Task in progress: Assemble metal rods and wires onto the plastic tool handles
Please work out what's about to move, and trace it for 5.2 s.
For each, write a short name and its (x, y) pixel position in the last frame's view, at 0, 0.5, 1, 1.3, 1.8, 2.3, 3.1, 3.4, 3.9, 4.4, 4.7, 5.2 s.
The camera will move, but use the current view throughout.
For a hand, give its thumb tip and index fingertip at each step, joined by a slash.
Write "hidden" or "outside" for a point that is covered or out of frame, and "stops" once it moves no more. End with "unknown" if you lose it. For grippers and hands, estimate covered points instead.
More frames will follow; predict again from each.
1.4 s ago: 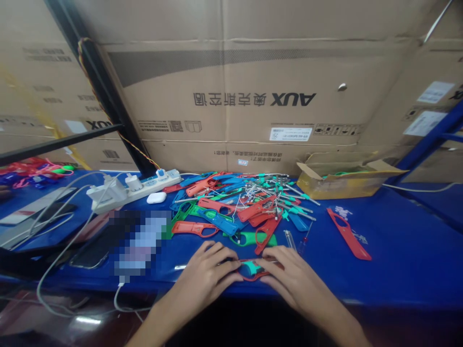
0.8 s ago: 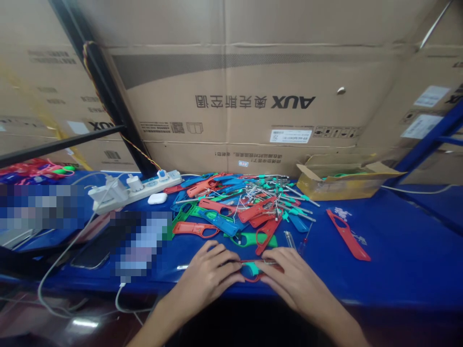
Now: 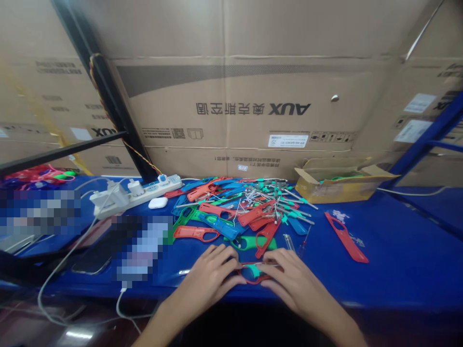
red plastic handle half shell: (196, 233) (196, 233) (196, 233) (196, 233) (196, 233) (196, 233) (205, 235) (265, 262) (277, 256) (272, 287) (274, 287) (272, 275)
left hand: (245, 281)/(243, 271) (246, 282)/(241, 273) (245, 277)/(244, 270) (241, 270)/(246, 267) (234, 262)/(238, 264) (235, 263)/(237, 265) (209, 235)/(211, 239) (245, 271)/(248, 276) (248, 277)/(248, 259) (245, 269)/(245, 264) (243, 267)/(246, 260) (244, 273)/(247, 260)
right hand: (264, 283)/(255, 271) (264, 282)/(254, 269) (264, 280)/(253, 268) (266, 279)/(254, 269) (267, 277)/(256, 267) (269, 277)/(259, 268) (274, 273)/(266, 267) (260, 287)/(263, 254) (287, 272)/(277, 246) (281, 270)/(276, 274) (273, 297)/(272, 274) (272, 289)/(273, 270)

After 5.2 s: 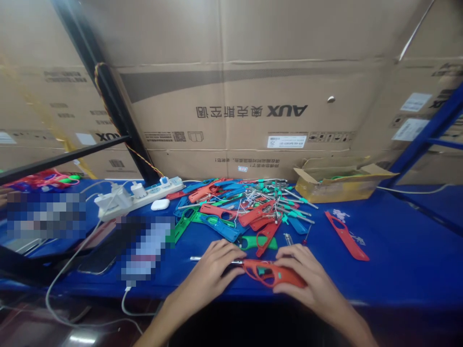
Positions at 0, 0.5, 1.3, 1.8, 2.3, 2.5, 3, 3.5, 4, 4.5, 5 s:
red lighter body with metal rod and green trigger: (257, 268) (256, 267) (256, 268) (256, 268) (256, 267) (256, 267) (257, 272) (255, 274) (268, 268) (271, 266) (247, 273)
red plastic handle half shell: (273, 274) (267, 269) (268, 269) (268, 269) (268, 269) (268, 269) (272, 274) (269, 277) (278, 280) (280, 286) (250, 300)
left hand: (245, 272)/(248, 259) (245, 266)/(246, 261) (242, 266)/(244, 263) (242, 264)/(246, 262) (243, 263)/(246, 263) (242, 263)/(245, 261) (237, 262)/(237, 261) (243, 270)/(246, 265) (224, 268)/(232, 257) (276, 273)/(285, 257) (250, 253)/(260, 253)
right hand: (273, 287)/(274, 269) (268, 279)/(264, 264) (269, 278)/(262, 266) (272, 275)/(265, 265) (270, 274)/(264, 266) (270, 274)/(264, 266) (275, 284)/(269, 275) (271, 291)/(266, 281) (268, 279)/(269, 302) (284, 274)/(259, 290) (292, 248)/(286, 224)

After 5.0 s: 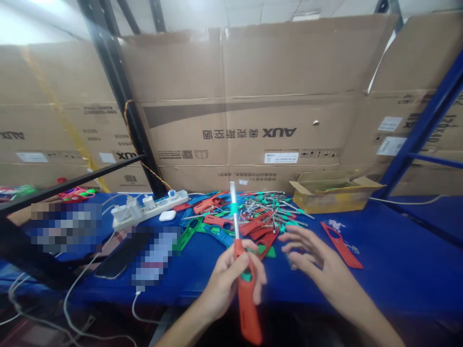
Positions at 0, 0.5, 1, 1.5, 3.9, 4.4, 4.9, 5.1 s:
red lighter body with metal rod and green trigger: (245, 272) (254, 280) (257, 266) (254, 259) (240, 261) (237, 252) stops
red plastic handle half shell: (247, 295) (241, 311) (247, 279) (248, 266) (248, 278) (246, 260) (243, 263) (242, 262)
left hand: (247, 253)/(256, 255) (267, 264)/(272, 297) (264, 276)/(270, 289) (261, 268)/(269, 262) (235, 243)/(235, 248) (230, 244)/(225, 241) (229, 243)/(224, 241) (227, 239)/(224, 239)
right hand: (284, 250)/(281, 231) (283, 231)/(273, 213) (292, 232)/(289, 228) (274, 250)/(268, 246) unknown

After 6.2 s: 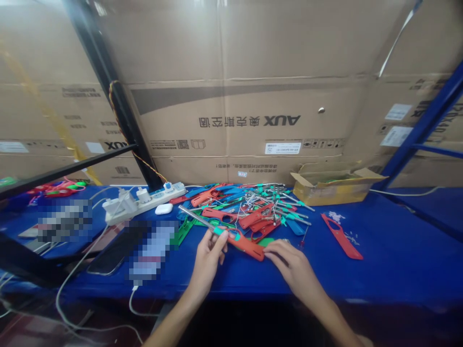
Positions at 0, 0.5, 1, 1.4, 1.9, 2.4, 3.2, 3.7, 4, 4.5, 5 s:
red lighter body with metal rod and green trigger: (237, 240) (239, 241) (239, 242) (239, 242) (237, 241) (242, 250) stops
red plastic handle half shell: (247, 247) (249, 248) (249, 249) (250, 249) (247, 249) (254, 263) stops
small dark screwdriver: (302, 241) (302, 241) (302, 241) (302, 241) hidden hidden (296, 250) (295, 253) stops
left hand: (229, 231)/(229, 235) (232, 232)/(229, 236) (232, 233)/(228, 237) (232, 232)/(228, 236) (229, 230)/(227, 236) (236, 235)/(234, 239) (232, 235)/(226, 247) stops
right hand: (268, 251)/(264, 256) (267, 252)/(262, 257) (268, 256)/(266, 263) (268, 253)/(266, 260) (296, 245)/(282, 239) (310, 252)/(298, 250) (293, 253)/(299, 235) (290, 258)/(297, 239) (291, 259)/(298, 240) (292, 258)/(299, 241) (288, 258)/(292, 240)

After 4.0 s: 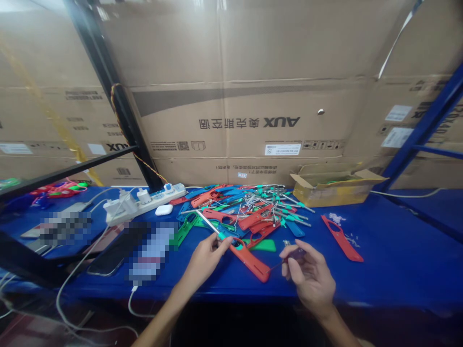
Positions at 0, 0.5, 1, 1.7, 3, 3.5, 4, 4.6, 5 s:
red lighter body with metal rod and green trigger: (240, 250) (240, 250) (241, 251) (247, 258) (236, 274) (236, 274) (236, 274) (248, 272) (249, 269)
red plastic handle half shell: (252, 262) (252, 262) (252, 263) (259, 270) (252, 272) (252, 272) (252, 272) (266, 272) (267, 271)
small dark screwdriver: (294, 255) (296, 255) (292, 255) (292, 254) (282, 247) (285, 248) (284, 250) (288, 254) (291, 249)
left hand: (232, 237)/(225, 250) (232, 237)/(226, 250) (232, 238)/(224, 251) (247, 267)/(239, 262) unknown
right hand: (290, 261)/(297, 242) (291, 260)/(298, 242) (287, 260)/(291, 242) (287, 259)/(292, 239) (274, 250)/(275, 232) (286, 249)/(283, 233) (283, 252)/(279, 238) (290, 252)/(282, 238) (286, 248)/(287, 236)

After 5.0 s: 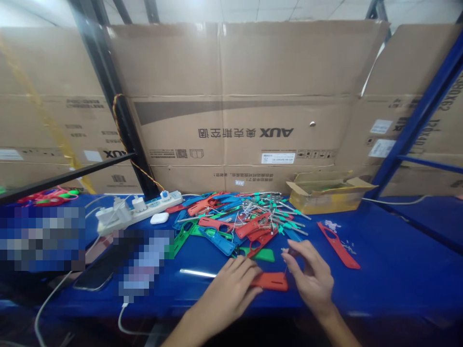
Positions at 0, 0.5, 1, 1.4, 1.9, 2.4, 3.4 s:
right hand: (285, 256)/(285, 242) (287, 256)/(288, 242) (288, 257)/(292, 242) (291, 255)/(294, 238) (291, 256)/(291, 239) (291, 255)/(286, 240) (293, 256)/(285, 241)

